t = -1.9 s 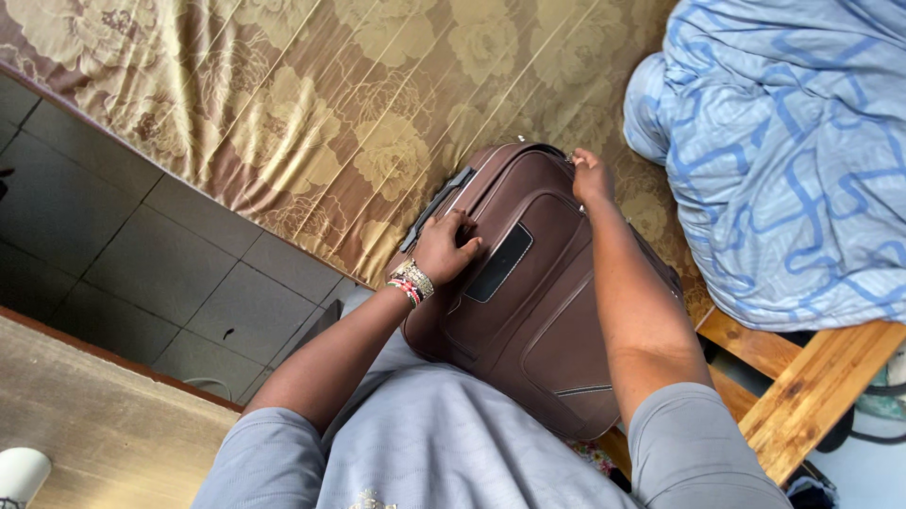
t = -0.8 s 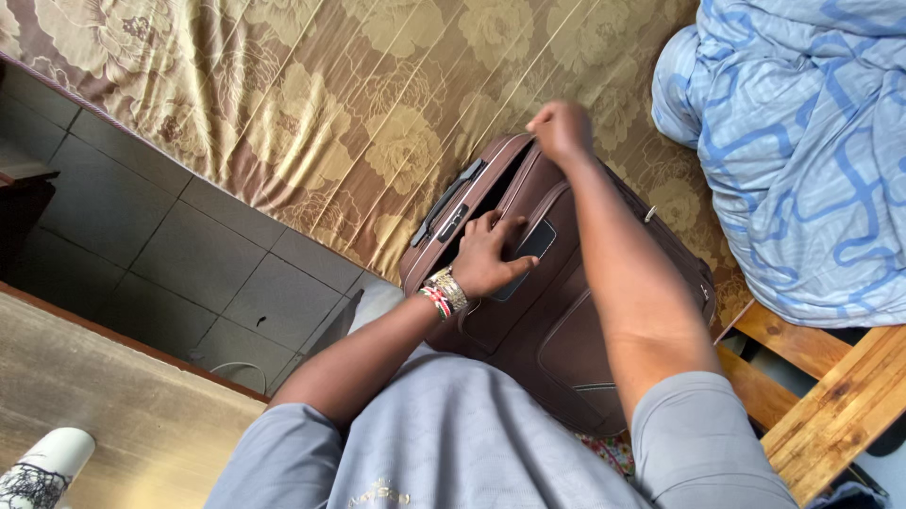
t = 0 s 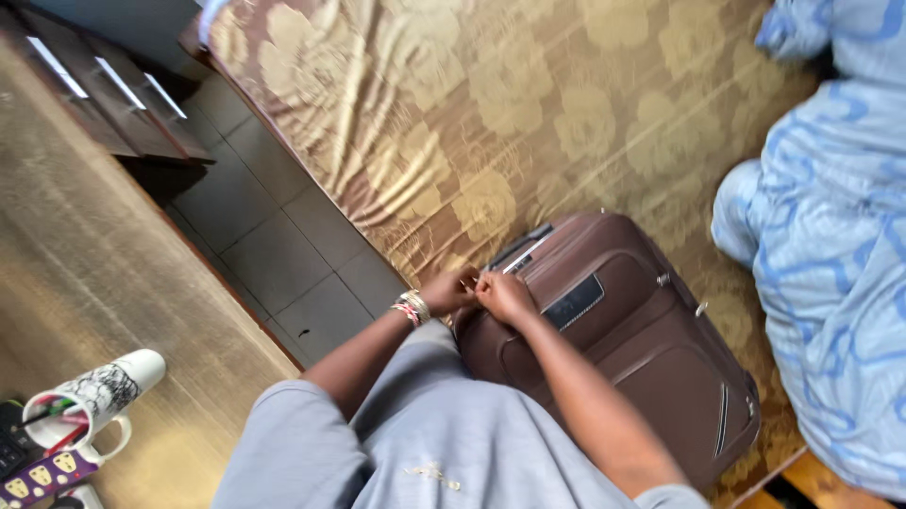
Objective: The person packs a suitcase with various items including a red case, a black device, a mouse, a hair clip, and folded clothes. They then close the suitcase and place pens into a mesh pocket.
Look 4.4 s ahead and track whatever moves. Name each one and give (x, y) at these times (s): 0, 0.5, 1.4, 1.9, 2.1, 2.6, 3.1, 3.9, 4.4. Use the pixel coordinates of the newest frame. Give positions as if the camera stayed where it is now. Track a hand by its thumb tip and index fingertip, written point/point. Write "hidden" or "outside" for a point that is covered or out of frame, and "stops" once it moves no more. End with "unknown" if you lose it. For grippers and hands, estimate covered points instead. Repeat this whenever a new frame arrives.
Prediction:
brown suitcase: (616, 346) (616, 365) (616, 371) (626, 399) (630, 418) (631, 407) (633, 406) (631, 394) (626, 388)
left hand: (476, 297)/(479, 278) (483, 303)/(487, 300) (446, 334)/(451, 331) (488, 441)/(487, 427) (526, 466)/(516, 453) (536, 506)/(523, 486) (546, 500)/(548, 486) (550, 488)/(558, 469) (557, 442)/(564, 423)
right hand: (478, 290)/(481, 289) (503, 332)/(498, 316) (506, 379)/(496, 350) (546, 465)/(543, 439) (561, 494)/(551, 491) (542, 477)/(524, 472) (562, 503)/(554, 505) (569, 505)/(562, 507) outside

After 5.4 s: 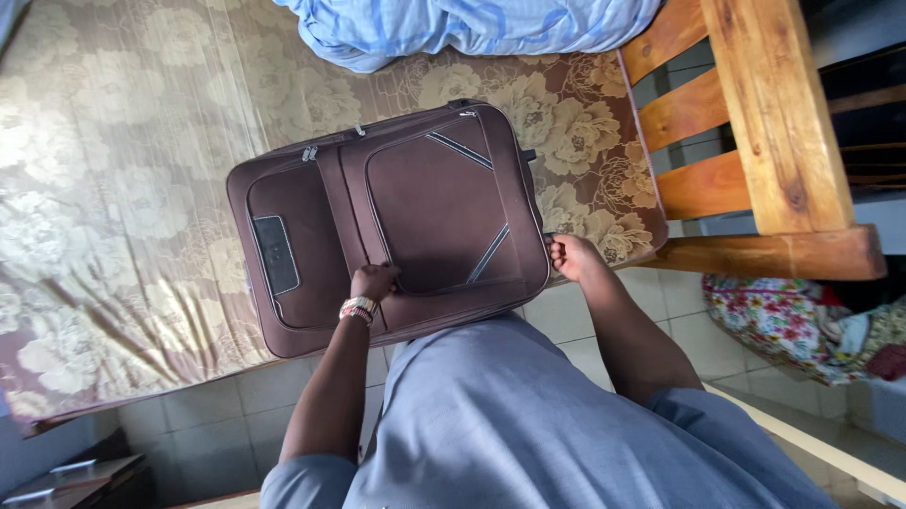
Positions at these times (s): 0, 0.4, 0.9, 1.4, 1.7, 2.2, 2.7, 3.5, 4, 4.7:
left hand: (399, 268)/(394, 277) (395, 273)/(390, 280) (393, 269)/(389, 280) (395, 267)/(385, 272) (392, 266)/(383, 270) (394, 276)/(389, 277) (400, 281)/(394, 278) (409, 292)/(400, 283) (416, 294)/(406, 284) (405, 300)/(404, 290)
right hand: (550, 232)/(552, 238) (526, 158)/(528, 163) (521, 121)/(520, 123) (491, 93)/(492, 99) (450, 98)/(458, 91) (430, 171)/(421, 158) (465, 111)/(462, 108) (370, 126)/(369, 127) (386, 118)/(386, 117) (368, 242)/(371, 241)

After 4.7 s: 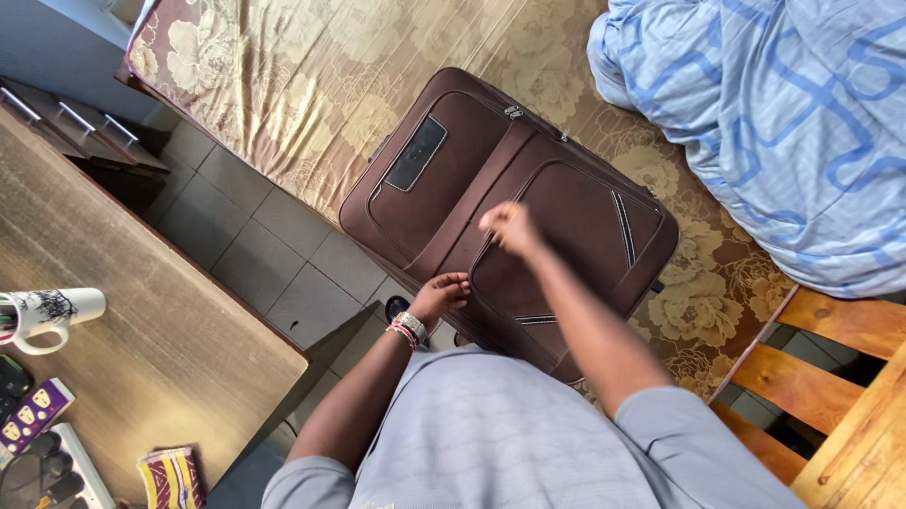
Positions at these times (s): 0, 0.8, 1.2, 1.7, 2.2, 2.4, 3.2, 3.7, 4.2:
brown suitcase: (510, 223) (501, 217) (498, 218) (490, 226) (511, 234) (508, 224) (525, 225) stops
left hand: (461, 285)/(466, 276) (476, 266)/(470, 263) (480, 269)/(476, 266) (524, 339)/(528, 332) (511, 360)/(517, 334) (489, 351)/(502, 331) (348, 384)/(336, 360) (250, 382)/(246, 371) (81, 324)/(62, 337)
right hand: (483, 220)/(485, 221) (543, 374)/(545, 372) (506, 345)/(509, 345) (528, 303)/(562, 293) (705, 423)/(711, 417) (679, 403)/(682, 399) (562, 369)/(569, 349) (286, 441)/(285, 423) (239, 449)/(243, 435)

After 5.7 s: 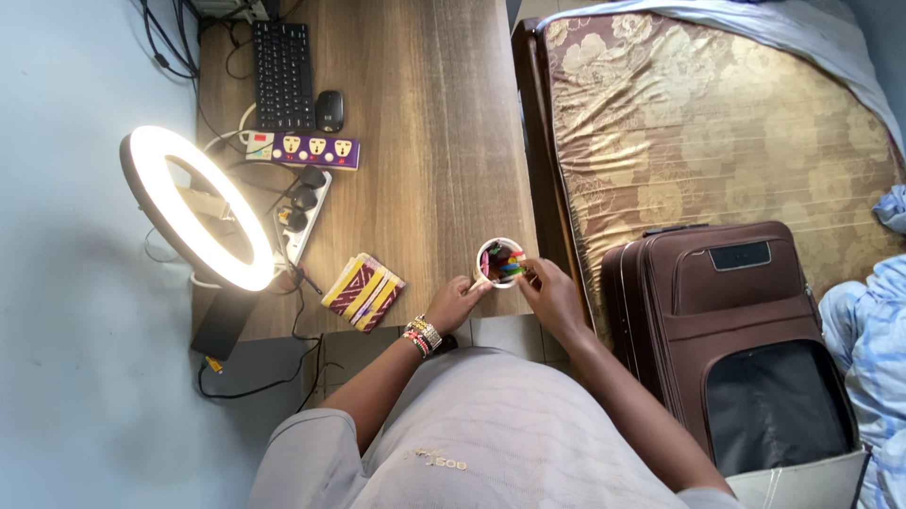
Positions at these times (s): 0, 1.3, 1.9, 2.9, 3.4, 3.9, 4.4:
bunch of colored pencils: hidden (474, 268) (457, 272) (488, 257) (548, 268) (636, 315) (698, 378)
left hand: (487, 287)/(469, 300) (468, 249)/(489, 252) (456, 249)/(474, 254) (482, 239)/(502, 243) (547, 253)/(561, 255) (649, 314)/(657, 317) (714, 383)/(713, 376)
right hand: (516, 280)/(523, 264) (529, 290)/(527, 296) (555, 251)/(554, 252) (547, 247)/(549, 250) (592, 305)/(596, 303) (620, 342)/(613, 341) (686, 392)/(677, 383)

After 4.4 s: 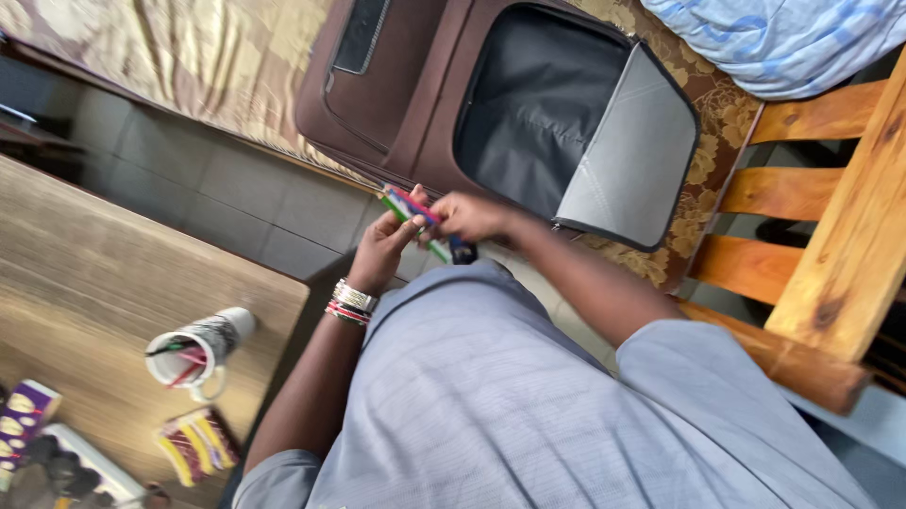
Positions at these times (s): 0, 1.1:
bunch of colored pencils: (418, 221) (524, 117)
right hand: (427, 237)/(418, 236) (548, 118)/(550, 110)

